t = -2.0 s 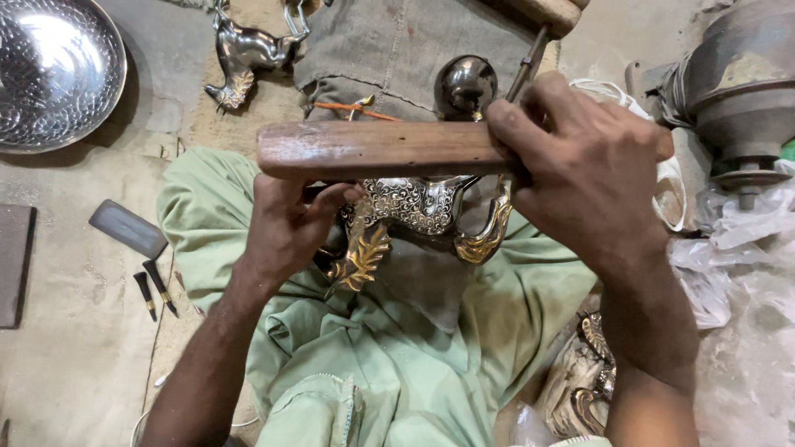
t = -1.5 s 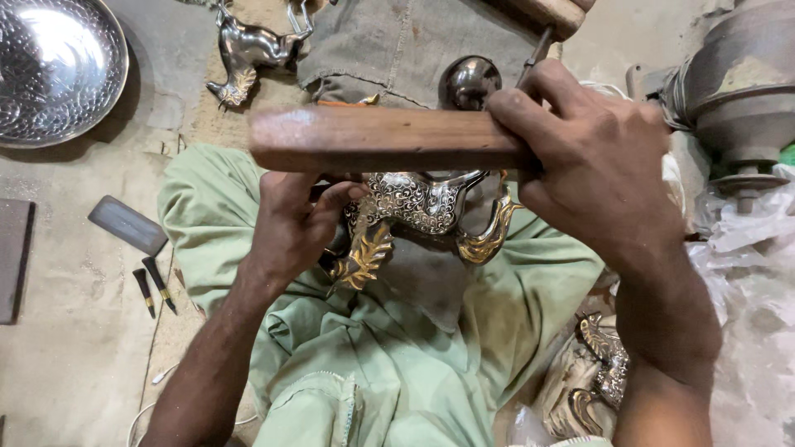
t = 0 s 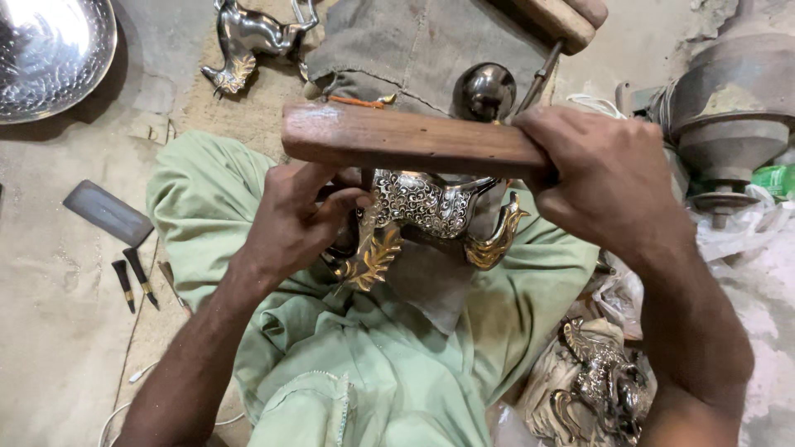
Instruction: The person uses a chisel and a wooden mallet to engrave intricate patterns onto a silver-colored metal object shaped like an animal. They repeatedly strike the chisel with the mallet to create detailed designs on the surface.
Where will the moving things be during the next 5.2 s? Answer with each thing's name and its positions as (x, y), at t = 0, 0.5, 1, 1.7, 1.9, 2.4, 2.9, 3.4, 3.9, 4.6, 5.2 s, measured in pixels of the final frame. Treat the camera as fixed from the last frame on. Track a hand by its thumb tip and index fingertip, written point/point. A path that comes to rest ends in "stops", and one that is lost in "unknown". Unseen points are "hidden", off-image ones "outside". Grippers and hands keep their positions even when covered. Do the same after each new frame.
long wooden mallet stick: (447, 145) (441, 136) (447, 139) (504, 85) (481, 117) (538, 127) (541, 127) (522, 132) (522, 85) (528, 76) (545, 136)
small dark metal chisel: (368, 180) (367, 172) (370, 172) (345, 162) (357, 171) stops
left hand: (359, 193)/(362, 164) (345, 190)/(359, 154) (354, 187)/(368, 152) (351, 188)/(353, 142) (348, 185)/(358, 153) (346, 188)/(367, 145) (344, 185)/(357, 145) (348, 184)/(365, 148) (348, 185)/(360, 154) (353, 182)/(366, 145) (349, 180)/(365, 138)
right hand: (536, 169)/(522, 128) (525, 151)/(518, 114) (538, 167)/(523, 129) (508, 163)/(545, 107) (542, 127)/(543, 84) (584, 120)/(578, 93) (599, 130)/(590, 104) (601, 131)/(595, 102) (596, 144)/(602, 105) (583, 138)/(596, 108) (596, 121)/(590, 105)

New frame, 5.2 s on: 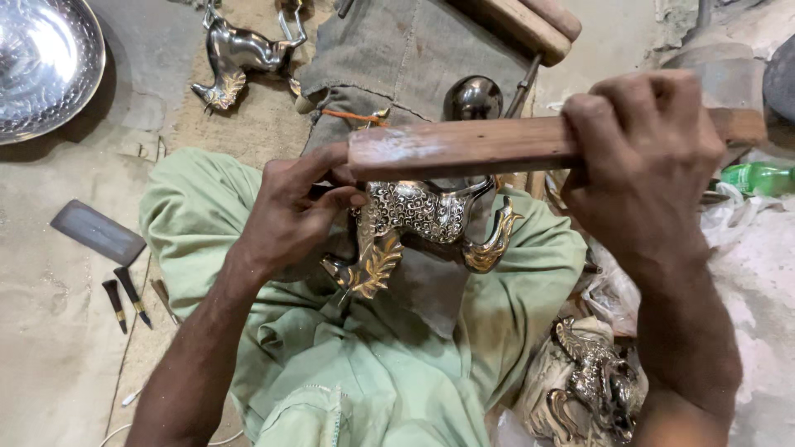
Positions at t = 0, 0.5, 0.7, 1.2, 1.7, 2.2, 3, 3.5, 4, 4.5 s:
long wooden mallet stick: (534, 143) (531, 136) (542, 68) (504, 128) (515, 106) (492, 92) (516, 87) (520, 89) (514, 75) (537, 66)
small dark metal chisel: (360, 185) (361, 176) (360, 170) (352, 178) (349, 149) (387, 137) (392, 139) (393, 137) (388, 142) (387, 143)
left hand: (349, 191)/(364, 150) (353, 192)/(363, 154) (350, 191)/(362, 151) (341, 196)/(352, 159) (356, 178)/(357, 127) (377, 167)/(386, 116) (390, 165)/(393, 115) (393, 168)/(395, 119) (386, 173)/(396, 122) (385, 174)/(392, 123)
right hand: (580, 128)/(575, 113) (572, 130)/(573, 106) (576, 134)/(585, 82) (575, 142)/(563, 107) (545, 157)/(589, 125) (533, 170)/(539, 115) (588, 143)/(580, 86) (593, 145)/(588, 90) (586, 143)/(592, 100) (580, 144)/(596, 105)

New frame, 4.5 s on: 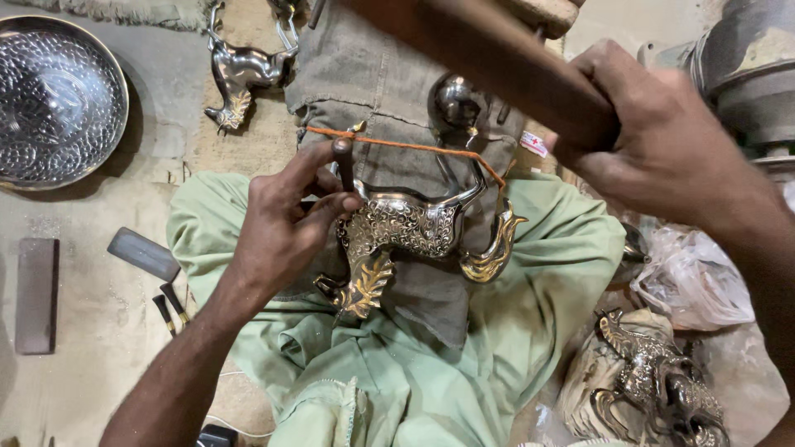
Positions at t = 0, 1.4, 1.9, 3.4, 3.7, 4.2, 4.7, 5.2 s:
long wooden mallet stick: (503, 62) (479, 128) (485, 91) (566, 44) (583, 40) (503, 69) (544, 55) (494, 58)
small dark metal chisel: (345, 169) (342, 178) (338, 177) (331, 178) (328, 179) (324, 188) (317, 194) (311, 191)
left hand: (349, 200)/(347, 148) (336, 201)/(340, 152) (333, 203)/(339, 158) (325, 205)/(329, 156) (322, 202)/(327, 156) (318, 210)/(319, 166) (311, 212)/(313, 171) (304, 210)/(305, 170)
right hand: (563, 146)/(580, 98) (567, 146)/(570, 123) (569, 142)/(576, 112) (549, 135)/(569, 109) (521, 145)/(544, 132) (555, 169)/(550, 122) (486, 155)/(506, 139) (460, 141)/(479, 122)

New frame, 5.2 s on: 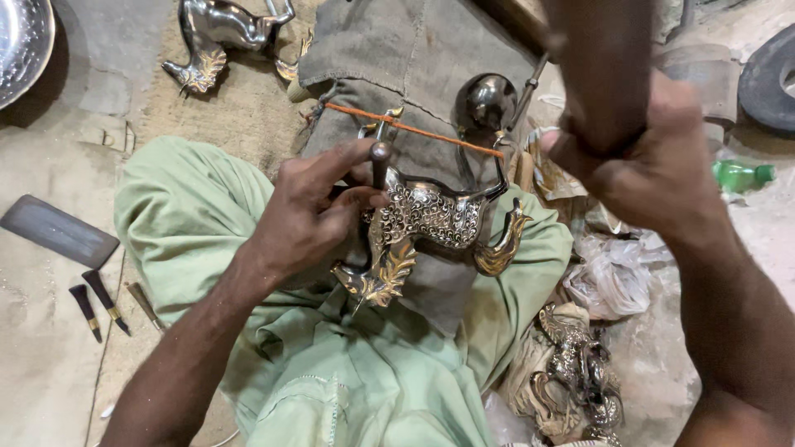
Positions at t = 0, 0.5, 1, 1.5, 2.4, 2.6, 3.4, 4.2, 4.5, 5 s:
long wooden mallet stick: (605, 68) (569, 69) (524, 90) (512, 210) (510, 175) (496, 170) (500, 181) (469, 170) (494, 151) (521, 206)
small dark metal chisel: (379, 170) (377, 169) (373, 174) (370, 187) (365, 210) (374, 214) (374, 224) (376, 213) (375, 211) (369, 202)
left hand: (362, 190)/(383, 147) (373, 195)/(382, 151) (363, 192)/(377, 148) (344, 218)/(370, 185) (355, 230)/(371, 186) (366, 229)/(370, 197) (355, 229)/(378, 184) (357, 226)/(377, 186) (360, 227)/(377, 192) (354, 226)/(373, 197)
right hand: (549, 138)/(572, 123) (568, 141)/(588, 109) (585, 163)/(596, 128) (615, 229)/(606, 180) (550, 205)/(572, 160) (544, 182)/(561, 143) (573, 181)/(571, 150) (541, 176)/(541, 149) (558, 189)/(565, 152) (584, 198)/(589, 178)

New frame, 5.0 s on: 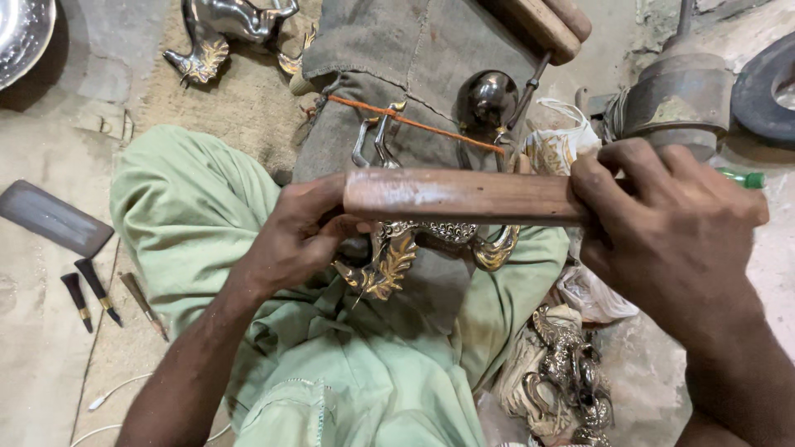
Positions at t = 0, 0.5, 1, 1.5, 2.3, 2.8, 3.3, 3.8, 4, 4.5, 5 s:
long wooden mallet stick: (522, 200) (467, 95) (465, 146) (570, 142) (562, 213) (538, 212) (531, 213) (532, 209) (661, 208) (665, 226) (605, 232)
small dark metal chisel: (372, 192) (366, 183) (367, 187) (377, 149) (510, 220) (486, 220) (486, 220) (496, 219) (508, 222) (508, 216) (505, 223)
left hand: (356, 216)/(376, 187) (361, 204)/(362, 181) (363, 207)/(367, 166) (396, 190)/(392, 138) (470, 225)/(536, 204) (464, 227)/(509, 205) (466, 230)/(504, 210) (471, 226)/(527, 200) (467, 228)/(527, 205) (468, 226)/(523, 202) (460, 228)/(532, 204)
right hand: (584, 193)/(589, 173) (530, 172)/(547, 136) (557, 174)/(543, 127) (547, 226)/(596, 186) (566, 248)/(605, 223) (571, 241)/(597, 211) (568, 245)/(593, 220) (562, 246)/(589, 226) (558, 244)/(584, 241) (560, 248)/(586, 247) (555, 253)/(582, 246)

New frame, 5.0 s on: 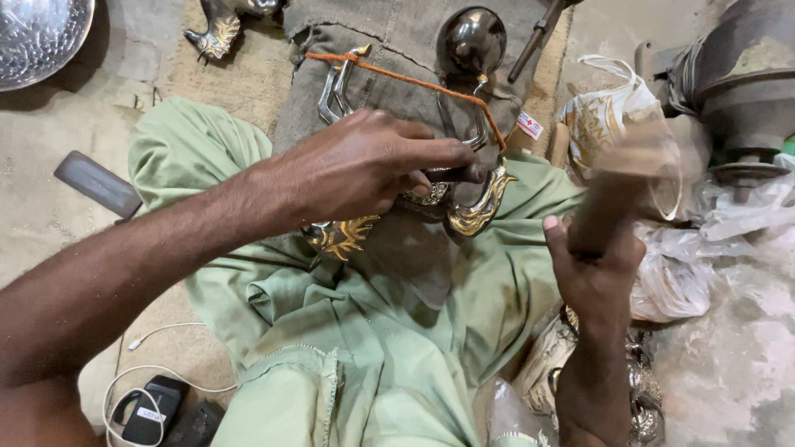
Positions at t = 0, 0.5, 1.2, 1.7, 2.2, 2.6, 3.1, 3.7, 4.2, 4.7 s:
long wooden mallet stick: (615, 199) (689, 207) (703, 201) (628, 202) (650, 212) (658, 166) (562, 167) (597, 164) (677, 205) (652, 175)
small dark metal chisel: (453, 175) (456, 171) (454, 169) (447, 173) (444, 173) (411, 100) (441, 172) stops
left hand: (405, 183)/(481, 152) (408, 180)/(476, 152) (405, 180)/(475, 151) (396, 180)/(467, 153) (391, 177)/(463, 160) (398, 144)/(426, 78) (389, 182)/(460, 152) (383, 180)/(461, 159) stops
right hand: (553, 224)/(586, 216) (567, 218)/(601, 211) (582, 218)/(600, 217) (565, 220)/(589, 232) (567, 224)/(586, 226) (551, 244)/(603, 221) (520, 220)/(570, 189) (529, 210)/(583, 184) (528, 220)/(580, 193) (529, 208)/(571, 188)

